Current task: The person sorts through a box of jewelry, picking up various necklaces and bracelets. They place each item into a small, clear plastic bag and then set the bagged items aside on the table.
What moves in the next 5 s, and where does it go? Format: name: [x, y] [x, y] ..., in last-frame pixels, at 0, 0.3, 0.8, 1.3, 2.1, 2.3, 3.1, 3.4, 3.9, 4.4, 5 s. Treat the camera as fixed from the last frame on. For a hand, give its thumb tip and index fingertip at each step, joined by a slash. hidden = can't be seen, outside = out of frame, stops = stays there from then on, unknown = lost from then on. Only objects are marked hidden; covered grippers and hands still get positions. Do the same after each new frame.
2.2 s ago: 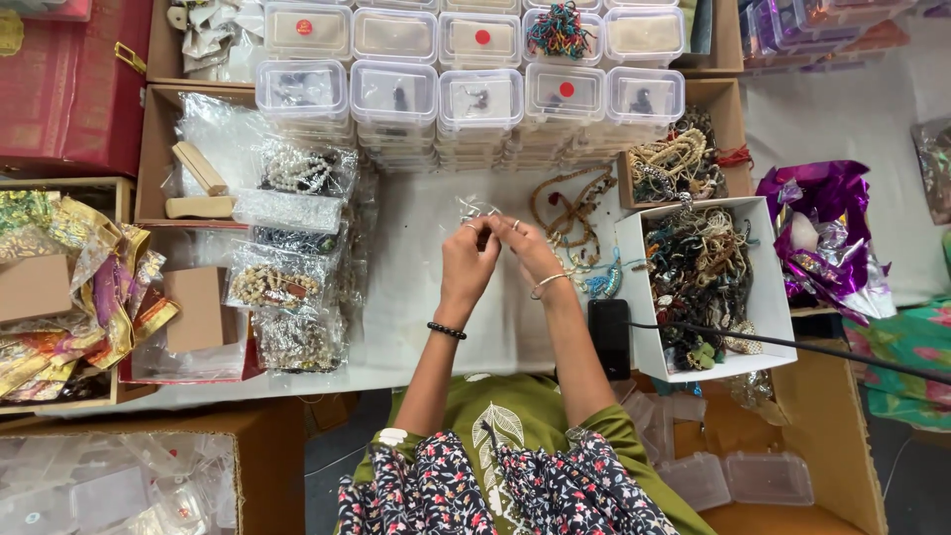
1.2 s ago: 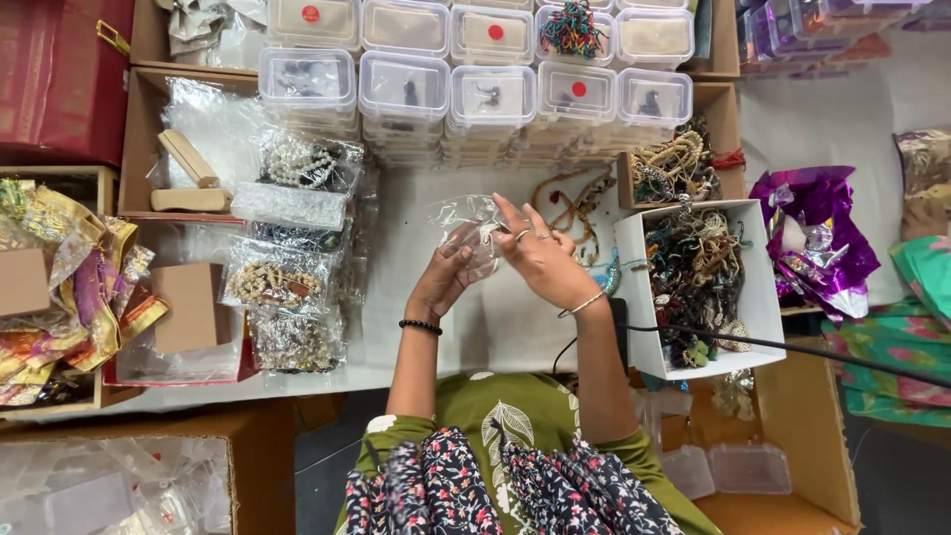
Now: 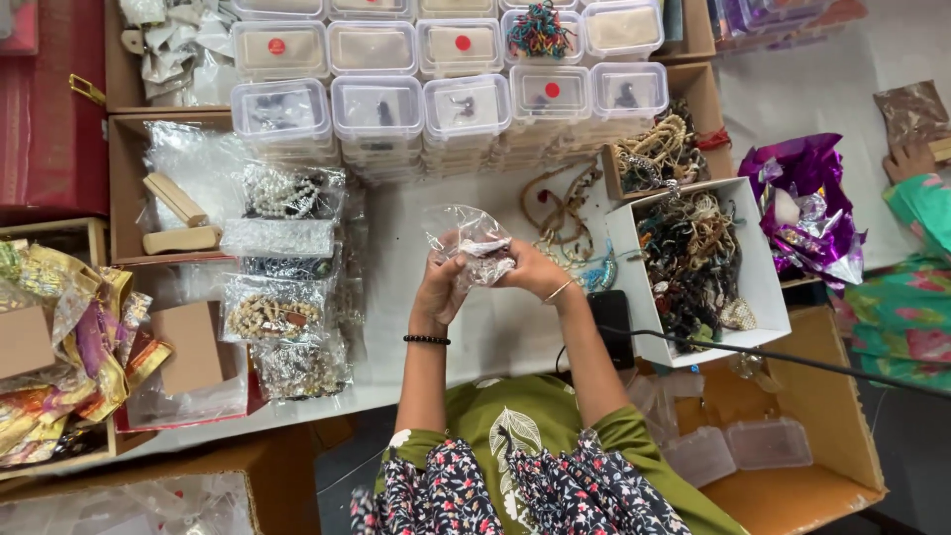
small clear plastic bag: [467, 242] [472, 238] [476, 246] [483, 253] [496, 253] [501, 249] [512, 271] [472, 267] [461, 268] [459, 268] [466, 257]
maroon and white bead necklace: [487, 260] [506, 248] [473, 264] [465, 264] [471, 246] [476, 250] [482, 277] [454, 244] [445, 247] [452, 252] [462, 242]
left hand: [463, 257]/[464, 231] [462, 261]/[457, 236] [460, 266]/[465, 235] [455, 266]/[461, 246] [474, 271]/[480, 241] [472, 246]/[488, 233] [484, 268]/[495, 258] [424, 232]/[412, 206] [426, 295]/[421, 272] [424, 286]/[427, 281] [424, 259]/[427, 262]
right hand: [491, 287]/[483, 246] [530, 251]/[518, 233] [512, 255]/[496, 233] [524, 276]/[515, 282] [548, 283]/[543, 277] [553, 275]/[546, 269] [548, 285]/[552, 276] [519, 327]/[513, 328] [502, 273]/[490, 257] [499, 271]/[496, 268] [497, 248]/[497, 239]

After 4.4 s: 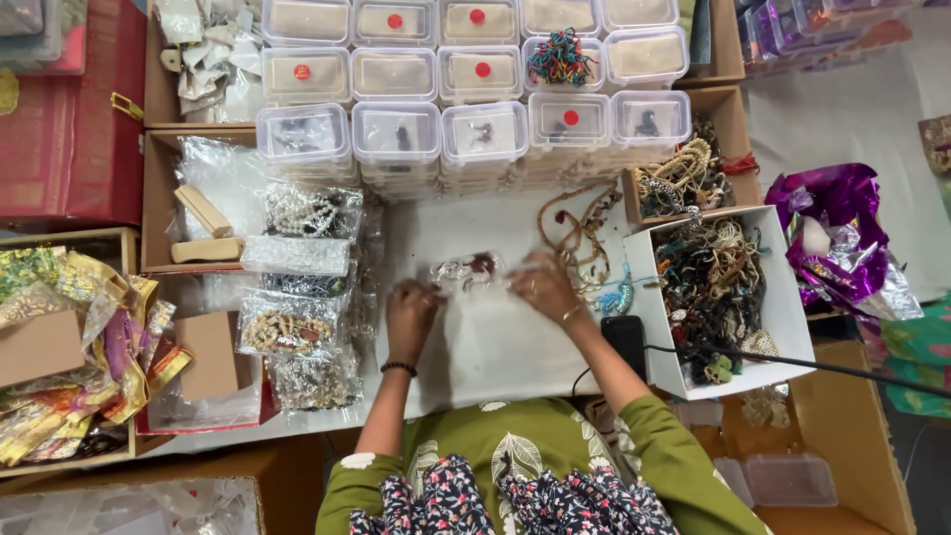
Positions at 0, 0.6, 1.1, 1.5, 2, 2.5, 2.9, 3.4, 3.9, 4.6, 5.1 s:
small clear plastic bag: [473, 287] [480, 277] [477, 272] [479, 274] [476, 270] [477, 268] [478, 269] [473, 257] [477, 255] [499, 295] [501, 300]
maroon and white bead necklace: [467, 270] [477, 262] [475, 259] [479, 262] [477, 261] [477, 262] [478, 260] [476, 254] [477, 252] [502, 294] [503, 300]
left hand: [437, 303]/[440, 299] [438, 277]/[441, 280] [446, 298]/[454, 291] [452, 322]/[459, 312] [454, 302]/[455, 288] [462, 328]/[463, 296] [451, 318]/[461, 295] [446, 278]/[456, 262] [448, 276]/[455, 271] [466, 286]/[463, 291] [475, 295]/[468, 287]
right hand: [513, 291]/[510, 288] [511, 268]/[512, 259] [511, 286]/[509, 280] [517, 306]/[516, 300] [511, 286]/[509, 276] [479, 298]/[498, 288] [507, 291]/[506, 284] [504, 267]/[500, 262] [512, 266]/[509, 256] [523, 288]/[530, 286] [523, 293]/[523, 287]

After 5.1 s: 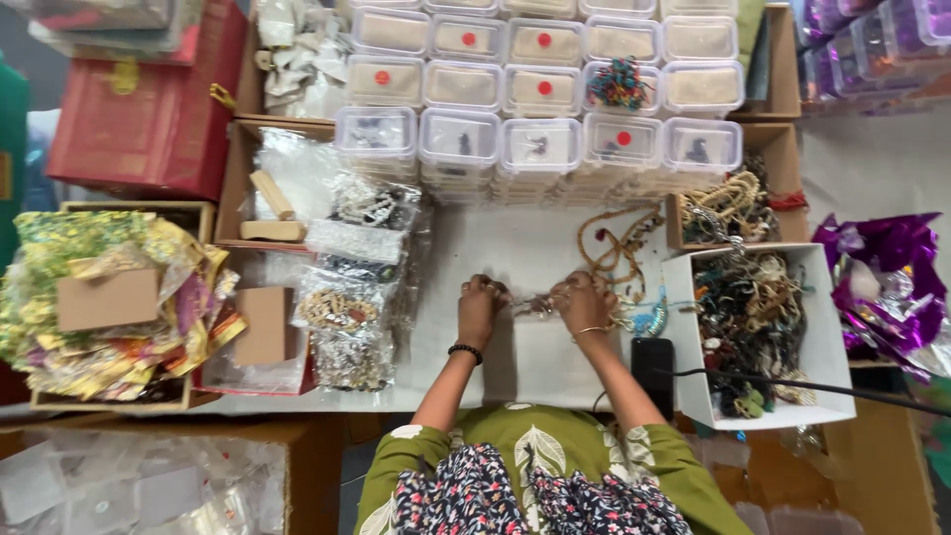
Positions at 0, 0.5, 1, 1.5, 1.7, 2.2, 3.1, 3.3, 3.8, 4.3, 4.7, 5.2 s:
small clear plastic bag: [530, 306] [467, 297] [350, 191] [362, 196] stops
maroon and white bead necklace: [533, 306] [470, 297] [353, 192] [361, 199] stops
small clear plastic bag: hidden hidden hidden hidden hidden [257, 137] [519, 253] [497, 261] [507, 261] [501, 257] [502, 262] [488, 276]
cream bead necklace: [605, 303] [605, 303] [605, 303] [605, 303] [605, 303] [605, 303] [605, 303] [605, 303] [588, 303] [572, 294] [571, 321] [528, 298]
left hand: [506, 297]/[500, 289] [442, 309]/[445, 286] [302, 198]/[302, 198] [314, 201]/[298, 169] [312, 187]/[304, 175] [248, 151]/[229, 135] [478, 260]/[477, 244] [466, 253]/[466, 249] [511, 303]/[508, 287] [506, 300]/[504, 294] [508, 298]/[509, 289] [513, 290]/[514, 287]
right hand: [553, 301]/[555, 295] [499, 291]/[493, 269] [383, 211]/[380, 212] [464, 269]/[456, 244] [531, 273]/[530, 254] [615, 263]/[618, 251] [573, 259]/[568, 252] [614, 250]/[622, 233] [574, 317]/[604, 302] [580, 303]/[585, 288] [568, 328]/[560, 312] [533, 305]/[534, 286]

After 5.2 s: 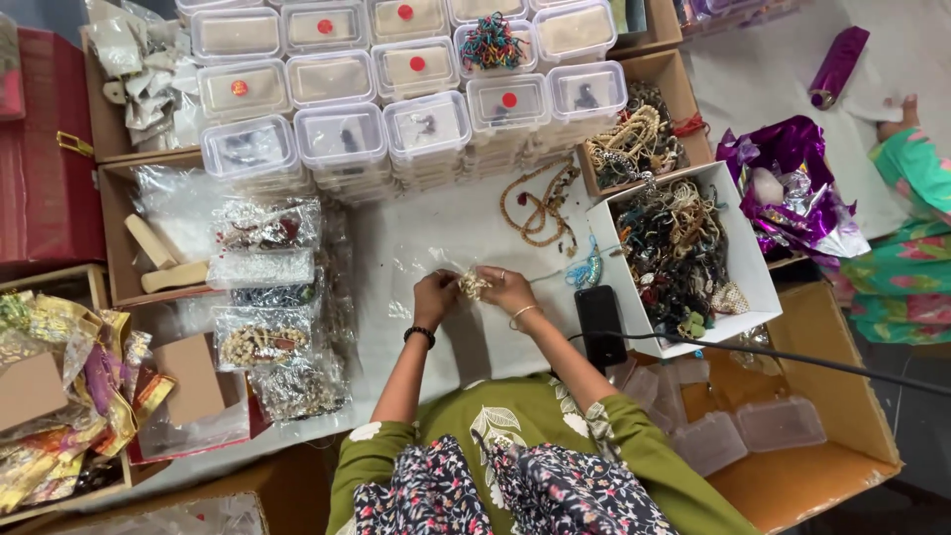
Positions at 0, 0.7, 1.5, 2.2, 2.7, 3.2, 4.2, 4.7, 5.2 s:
small clear plastic bag: [428, 272] [443, 270] [454, 272] [453, 275] [437, 255] [452, 245] [481, 266] [468, 251] [464, 266]
cream bead necklace: [473, 284] [428, 269] [451, 263] [452, 270] [426, 255] [448, 245] [479, 271] [452, 225] [448, 251]
left hand: [457, 280]/[457, 276] [454, 286]/[454, 283] [438, 303]/[434, 310] [432, 305]/[423, 291] [421, 256]/[402, 247] [420, 249]/[440, 237] [450, 263]/[451, 254] [433, 267]/[437, 261] [443, 319]/[452, 300]
right hand: [479, 290]/[476, 270] [470, 312]/[462, 307] [487, 289]/[487, 276] [470, 254]/[473, 243] [485, 244]/[480, 242] [476, 243]/[473, 232] [499, 240]/[496, 236] [495, 253]/[489, 249] [505, 297]/[497, 290]

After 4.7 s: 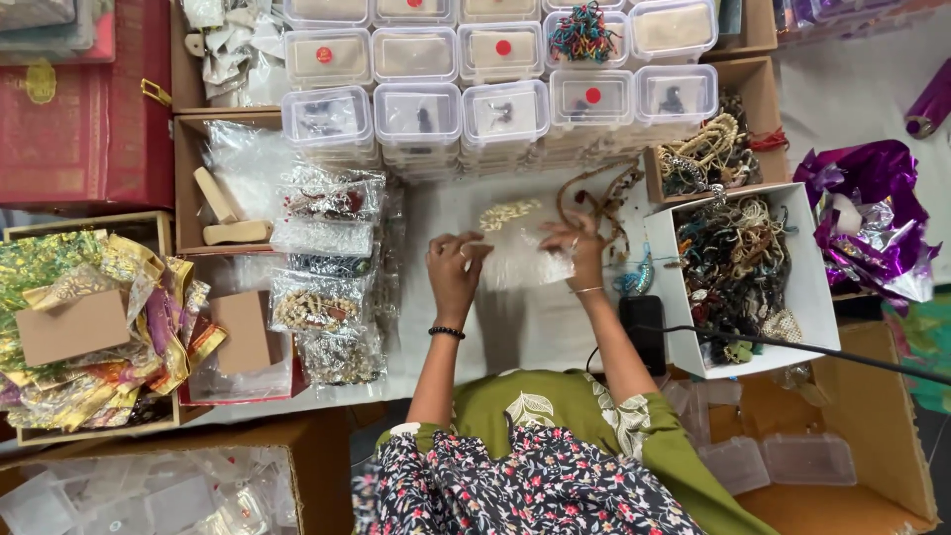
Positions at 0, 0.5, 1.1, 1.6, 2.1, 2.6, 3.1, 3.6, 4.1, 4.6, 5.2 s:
small clear plastic bag: [519, 244] [509, 258] [506, 252] [497, 249] [495, 247] [500, 249] [499, 260] [507, 266] [508, 269] [508, 273] [440, 312]
cream bead necklace: [507, 215] [496, 241] [493, 243] [488, 245] [488, 243] [494, 245] [496, 257] [504, 264] [507, 269] [505, 273] [438, 314]
left hand: [482, 255]/[487, 250] [482, 307]/[494, 289] [485, 282]/[483, 283] [490, 293]/[491, 274] [503, 293]/[500, 270] [496, 289]/[494, 272] [478, 291]/[480, 279] [483, 269]/[476, 265] [482, 263]/[474, 268] [475, 271]/[466, 256] [415, 338]/[407, 318]
right hand: [544, 249]/[540, 244] [546, 294]/[539, 286] [534, 263]/[539, 261] [528, 260]/[538, 251] [512, 270]/[531, 253] [524, 290]/[522, 270] [527, 278]/[527, 271] [528, 265]/[537, 263] [528, 258]/[538, 264] [529, 268]/[538, 252] [462, 290]/[460, 277]

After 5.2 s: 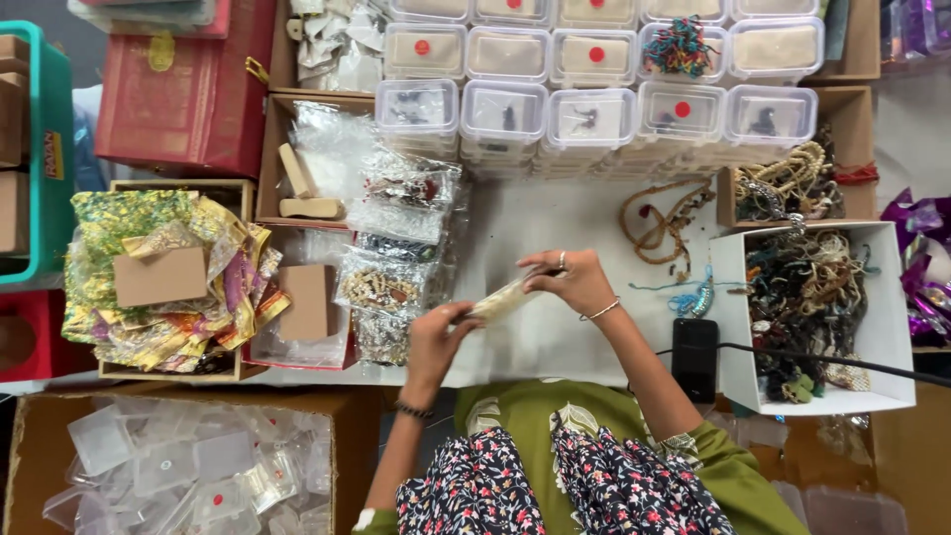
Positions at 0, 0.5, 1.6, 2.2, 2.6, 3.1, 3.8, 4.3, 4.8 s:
small clear plastic bag: [501, 300] [380, 262] [391, 251] stops
cream bead necklace: [499, 302] [379, 263] [388, 250] stops
small clear plastic bag: hidden hidden hidden hidden [313, 119] [257, 114] [509, 206] [545, 223] [520, 260]
left hand: [476, 321]/[471, 301] [343, 288]/[354, 264] [331, 188]/[321, 159] [344, 175]/[344, 165] [316, 157]/[315, 148] [279, 170]/[279, 169] [562, 290]/[531, 241] [553, 304]/[556, 292] [538, 300]/[526, 303]
right hand: [528, 281]/[528, 267] [426, 284]/[414, 282] [462, 261]/[431, 256] [545, 306]/[565, 253] [546, 308]/[564, 254] [537, 279]/[548, 249] [557, 259]/[553, 244] [599, 244]/[594, 239] [559, 292]/[552, 244]

